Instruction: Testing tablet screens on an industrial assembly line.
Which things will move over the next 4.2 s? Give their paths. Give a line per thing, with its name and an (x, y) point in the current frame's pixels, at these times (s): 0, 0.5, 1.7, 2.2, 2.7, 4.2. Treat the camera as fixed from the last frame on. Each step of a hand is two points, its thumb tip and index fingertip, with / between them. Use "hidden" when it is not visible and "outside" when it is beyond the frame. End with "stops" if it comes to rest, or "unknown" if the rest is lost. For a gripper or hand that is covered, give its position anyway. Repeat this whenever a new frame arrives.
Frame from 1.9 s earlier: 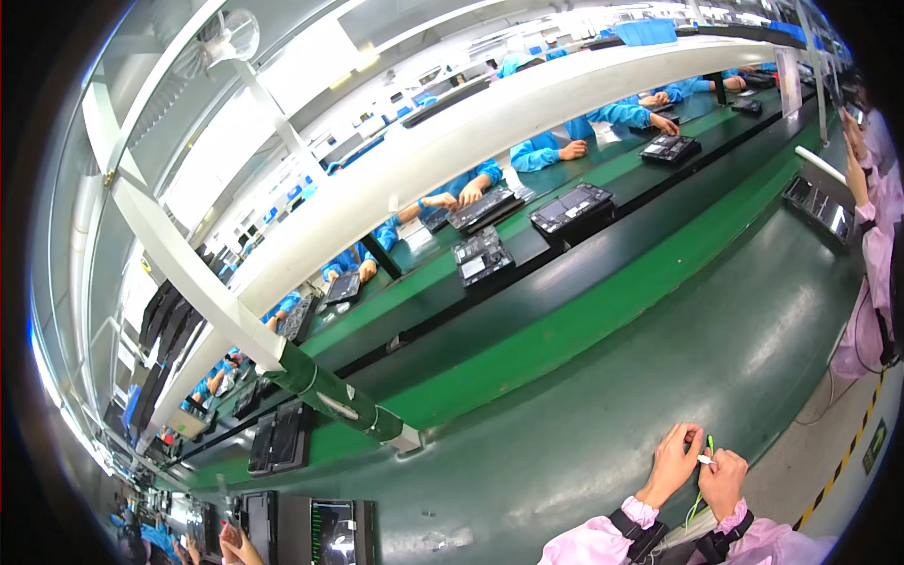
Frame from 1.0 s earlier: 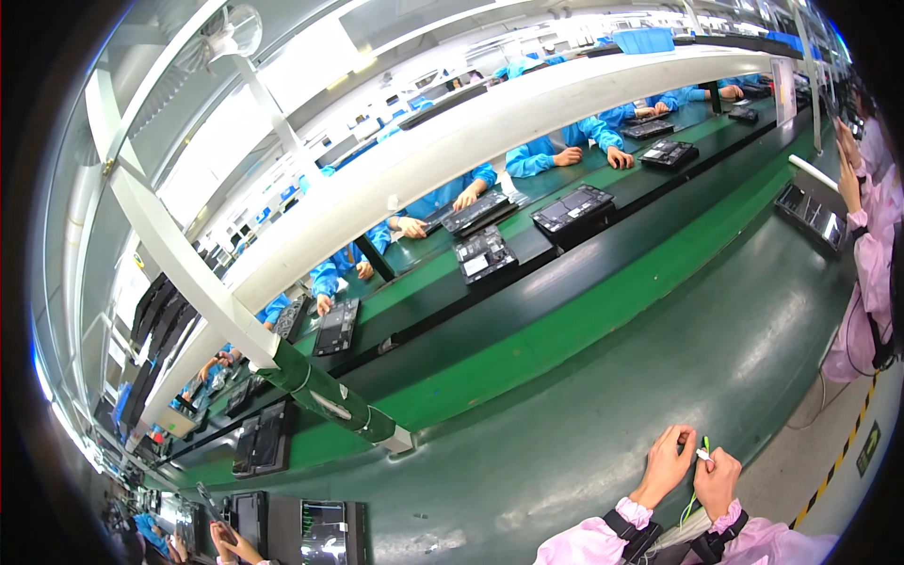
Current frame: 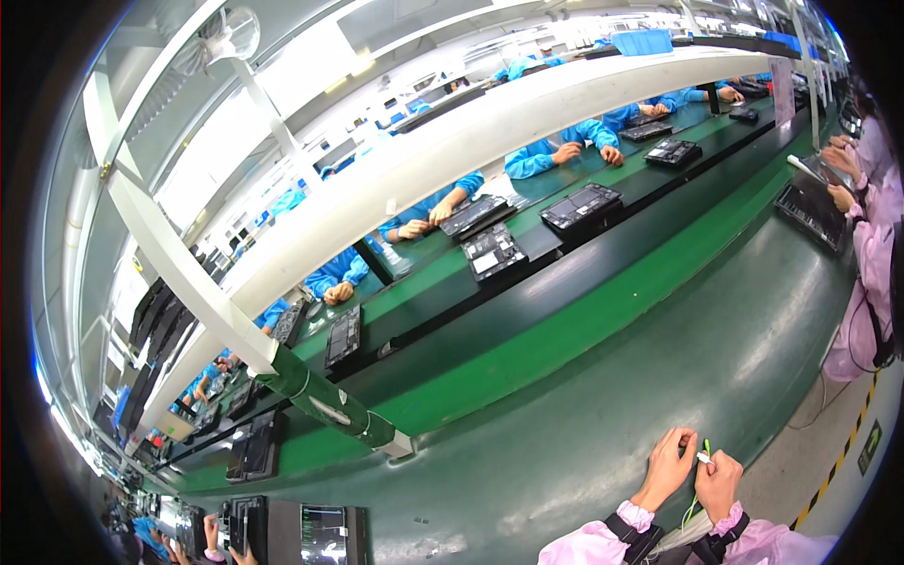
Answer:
black tablet: (808, 218) (808, 218) (808, 218) (808, 218) (808, 218) (570, 456)
black tablet: hidden hidden (729, 265) (729, 265) (729, 265) (666, 418)
green USB cable: (705, 458) (685, 462) (667, 463) (659, 462) (724, 414) (621, 493)
white wired earphones: (703, 458) (683, 462) (665, 464) (655, 467) (726, 419) (618, 502)
left hand: (693, 436)/(690, 432) (675, 441)/(671, 437) (657, 441)/(654, 438) (650, 443)/(646, 439) (627, 442)/(622, 440) (528, 506)/(511, 497)
right hand: (707, 458)/(714, 472) (688, 462)/(694, 476) (669, 463)/(676, 477) (661, 466)/(668, 480) (724, 414)/(722, 427) (626, 504)/(628, 502)

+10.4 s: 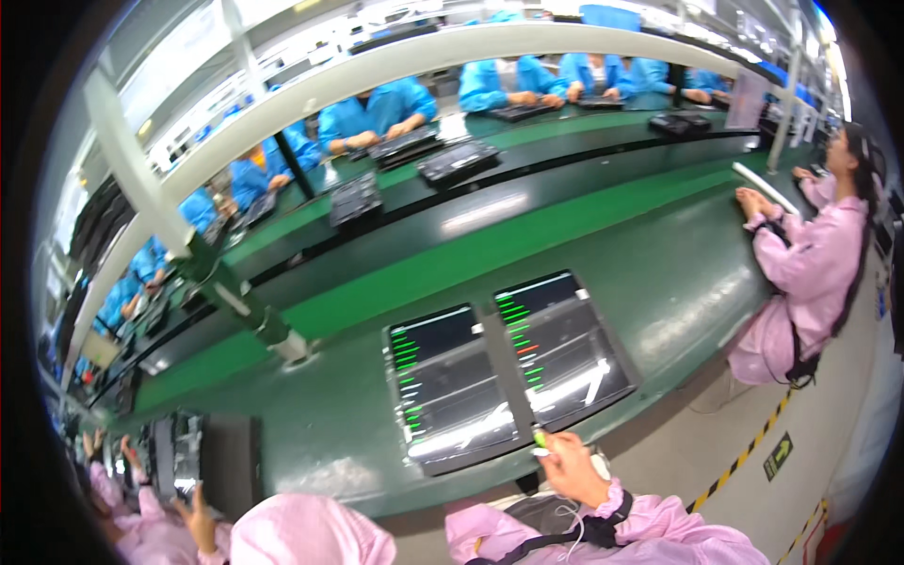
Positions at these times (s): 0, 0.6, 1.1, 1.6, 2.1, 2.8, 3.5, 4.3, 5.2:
black tablet: (449, 384) (449, 384) (453, 400) (454, 405) (463, 415) stops
green USB cable: (542, 441) (546, 448) (556, 454) (542, 436) (566, 446) (503, 492) (504, 489) (521, 497) (521, 497)
white wired earphones: (541, 453) (546, 464) (557, 473) (538, 451) (570, 467) (513, 493) (514, 497) (551, 471) (598, 420)
left hand: (306, 525)/(285, 477) (402, 458)/(401, 440) (472, 495)/(412, 471) (485, 488)/(404, 460) (478, 500)/(404, 466) (383, 343)/(396, 338) (395, 349)/(399, 343) (433, 408)/(401, 345) (502, 324)/(477, 291)
right hand: (545, 455)/(540, 437) (548, 462)/(544, 442) (553, 464)/(562, 468) (543, 453)/(541, 448) (556, 463)/(568, 471) (504, 503)/(521, 503) (503, 500)/(523, 504) (539, 475)/(545, 478) (597, 426)/(593, 439)

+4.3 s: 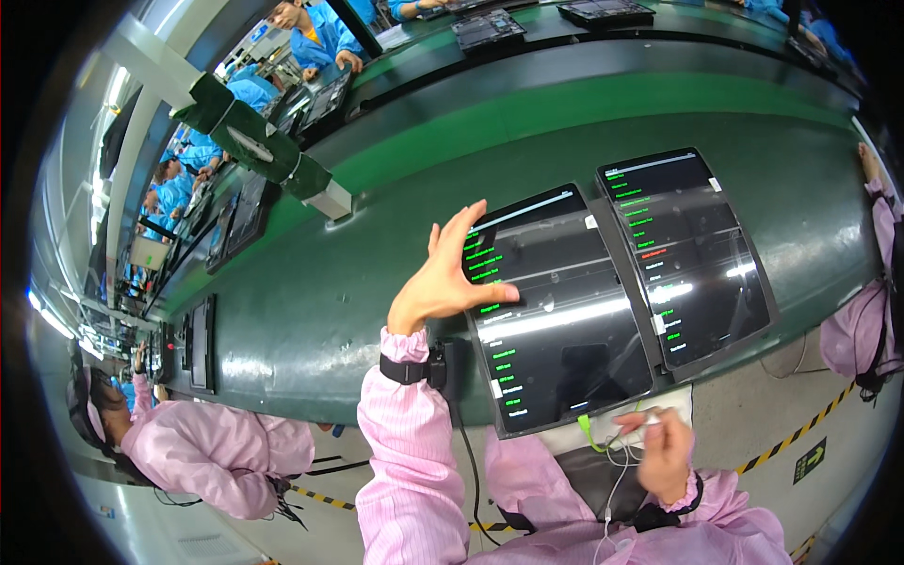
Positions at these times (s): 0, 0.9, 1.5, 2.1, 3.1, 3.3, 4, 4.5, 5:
white wired earphones: (651, 421) (715, 361) (717, 358) (731, 358) (733, 361) (734, 360) (639, 455) stops
left hand: (513, 297)/(480, 203) (627, 194)/(594, 144) (662, 201)/(610, 146) (653, 270)/(626, 162) (460, 256)/(413, 224) (458, 278)/(427, 250) (419, 224)/(437, 212) (425, 257)/(427, 226) (428, 258)/(426, 227)
right hand: (635, 422)/(637, 426) (712, 369)/(700, 384) (715, 358)/(704, 382) (736, 404)/(733, 396) (683, 458)/(668, 454) (673, 468)/(657, 464) (752, 331)/(763, 300) (668, 386)/(689, 334) (655, 342)/(667, 297)

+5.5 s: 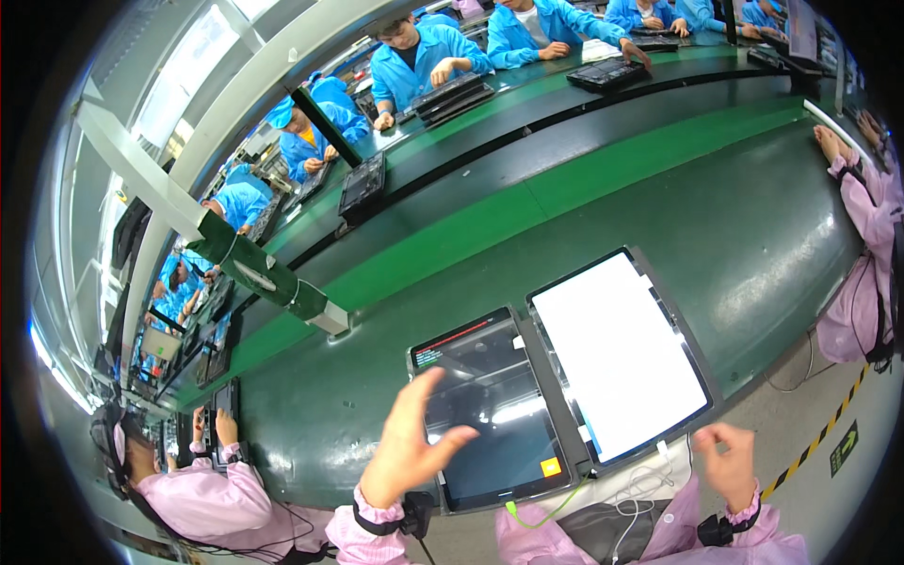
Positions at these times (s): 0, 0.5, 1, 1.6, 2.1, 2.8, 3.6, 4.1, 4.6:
green USB cable: (538, 523) (538, 523) (538, 523) (538, 523) (538, 523) (517, 515) (643, 479) (653, 458) (657, 454)
white wired earphones: (662, 451) (656, 451) (655, 451) (656, 452) (659, 450) (542, 511) (653, 500) (662, 472) (666, 468)
left hand: (467, 434)/(436, 374) (583, 451)/(575, 392) (584, 449)/(568, 390) (601, 482)/(596, 456) (625, 468)/(645, 408) (486, 507)/(401, 434) (469, 486)/(389, 429) (505, 353)/(464, 287) (587, 308)/(548, 258)
right hand: (700, 432)/(700, 440) (656, 461)/(652, 464) (657, 462)/(654, 464) (656, 461)/(654, 465) (661, 460)/(654, 468) (540, 530)/(561, 520) (650, 495)/(666, 504) (661, 478)/(683, 484) (662, 470)/(676, 476)

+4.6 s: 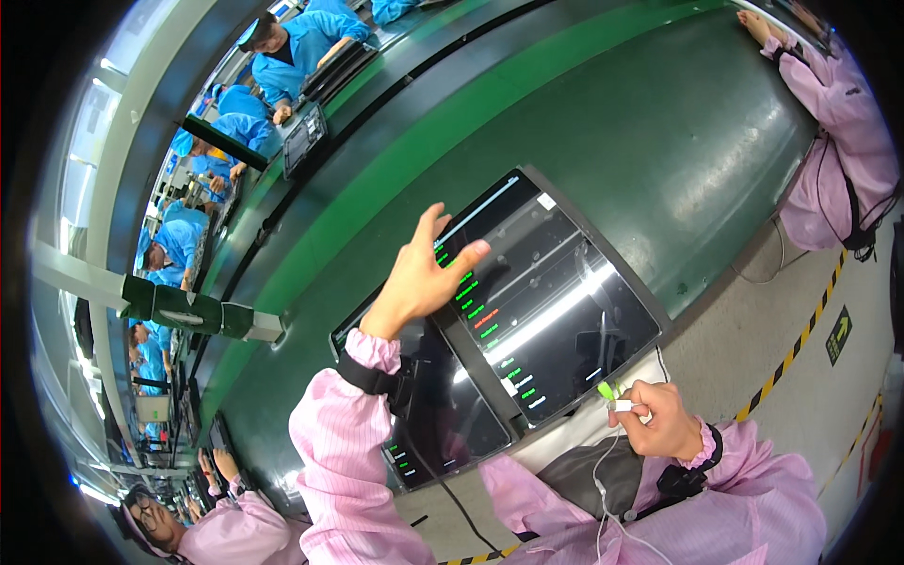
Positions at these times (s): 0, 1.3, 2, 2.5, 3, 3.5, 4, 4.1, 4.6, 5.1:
white wired earphones: (623, 407) (480, 486) (481, 471) (489, 467) (488, 469) (478, 473) (479, 473) (482, 472) stops
left hand: (483, 249)/(435, 204) (352, 361)/(311, 328) (357, 338)/(339, 308) (375, 363)/(334, 310) (371, 400)/(321, 346) (421, 471)/(370, 411) (411, 455)/(372, 407) (394, 431)/(366, 398) (383, 415)/(361, 389) (378, 414)/(366, 392)
right hand: (621, 409)/(638, 415) (483, 499)/(508, 500) (480, 482)/(491, 489) (487, 483)/(498, 485) (575, 539)/(547, 538) (535, 505)/(518, 497) (542, 500)/(515, 493) (546, 485)/(522, 479) (535, 483)/(525, 477) (489, 485)/(495, 475)

